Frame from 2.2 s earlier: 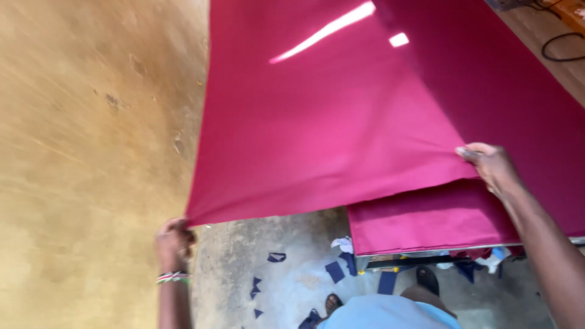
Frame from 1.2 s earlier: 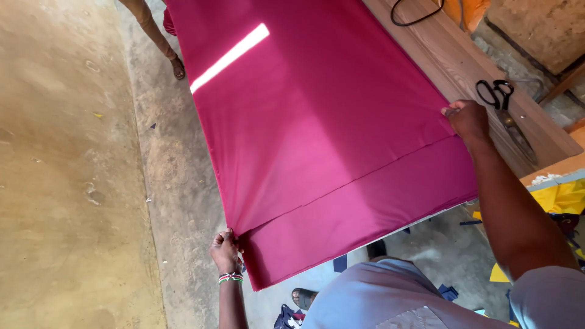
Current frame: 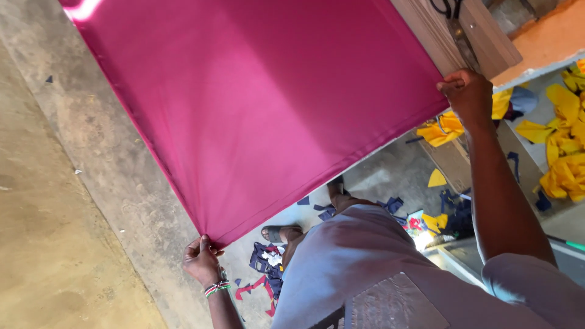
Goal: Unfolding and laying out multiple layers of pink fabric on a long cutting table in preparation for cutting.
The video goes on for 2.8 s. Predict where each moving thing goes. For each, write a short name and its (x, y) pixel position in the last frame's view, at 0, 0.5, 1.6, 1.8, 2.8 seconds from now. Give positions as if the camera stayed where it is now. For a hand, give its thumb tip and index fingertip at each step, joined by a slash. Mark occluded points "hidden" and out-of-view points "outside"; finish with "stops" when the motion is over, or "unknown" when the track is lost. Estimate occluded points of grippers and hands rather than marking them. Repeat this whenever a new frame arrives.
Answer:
pink fabric sheet: (261, 91) (266, 111) (278, 72) (270, 59) (244, 36)
left hand: (203, 236)/(204, 239) (208, 243)/(207, 248) (277, 176)/(254, 159) (277, 176)/(254, 158) (259, 174)/(249, 163)
right hand: (438, 87)/(444, 83) (441, 93)/(446, 88) (443, 92)/(446, 83) (439, 95)/(446, 66) (298, 121)/(297, 105)

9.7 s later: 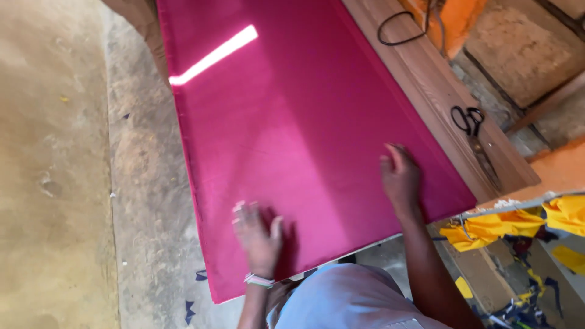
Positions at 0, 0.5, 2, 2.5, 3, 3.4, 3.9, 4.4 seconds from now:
left hand: (278, 218)/(255, 204) (360, 244)/(349, 211) (249, 235)/(227, 222) (220, 261)/(219, 244) (202, 292)/(199, 286) (147, 320)/(154, 313) (89, 299)/(106, 294) outside
right hand: (386, 157)/(387, 145) (405, 142)/(418, 124) (403, 150)/(408, 139) (197, 298)/(194, 284) (183, 322)/(184, 308) outside/(143, 321) (112, 312)/(118, 300) outside

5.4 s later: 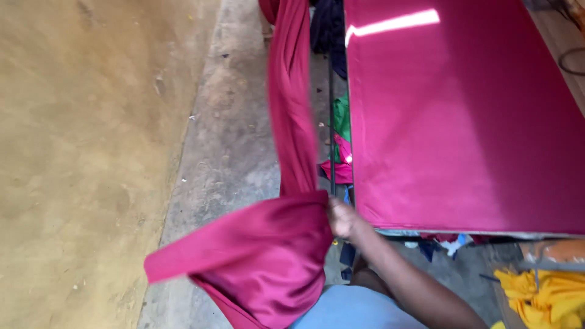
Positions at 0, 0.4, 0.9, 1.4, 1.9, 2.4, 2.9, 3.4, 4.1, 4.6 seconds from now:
pink fabric sheet: (279, 215) (328, 180) (267, 180) (278, 136) (281, 132) (314, 109) (311, 110) (308, 114) (296, 99) (293, 124)
left hand: (312, 224)/(295, 226) (275, 234)/(267, 257) (185, 226)/(171, 258) (263, 207)/(260, 206) (219, 216)/(222, 211) (313, 187)/(309, 178) (315, 219)/(317, 213) (292, 210)/(296, 212) (315, 206)/(316, 217) (305, 198)/(311, 196)
right hand: (332, 196)/(337, 193) (355, 212)/(357, 203) (352, 266)/(351, 265) (328, 250)/(325, 239) (371, 197)/(379, 193) (345, 248)/(349, 231) (344, 235)/(364, 238) (348, 216)/(352, 211) (320, 219)/(323, 220) (314, 208)/(315, 202)

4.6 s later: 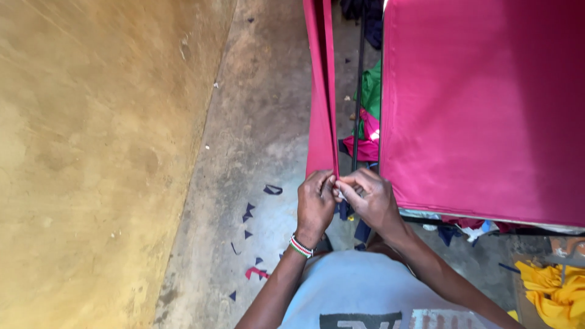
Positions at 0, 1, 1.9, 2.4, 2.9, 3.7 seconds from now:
pink fabric sheet: (322, 96) (325, 74) (352, 1) (193, 5) (245, 17) (470, 54)
left hand: (328, 175)/(334, 173) (324, 162)/(328, 172) outside unknown
right hand: (337, 185)/(339, 180) (325, 184)/(326, 185) (326, 156)/(318, 164) (313, 180)/(302, 179) (387, 164)/(393, 161) outside

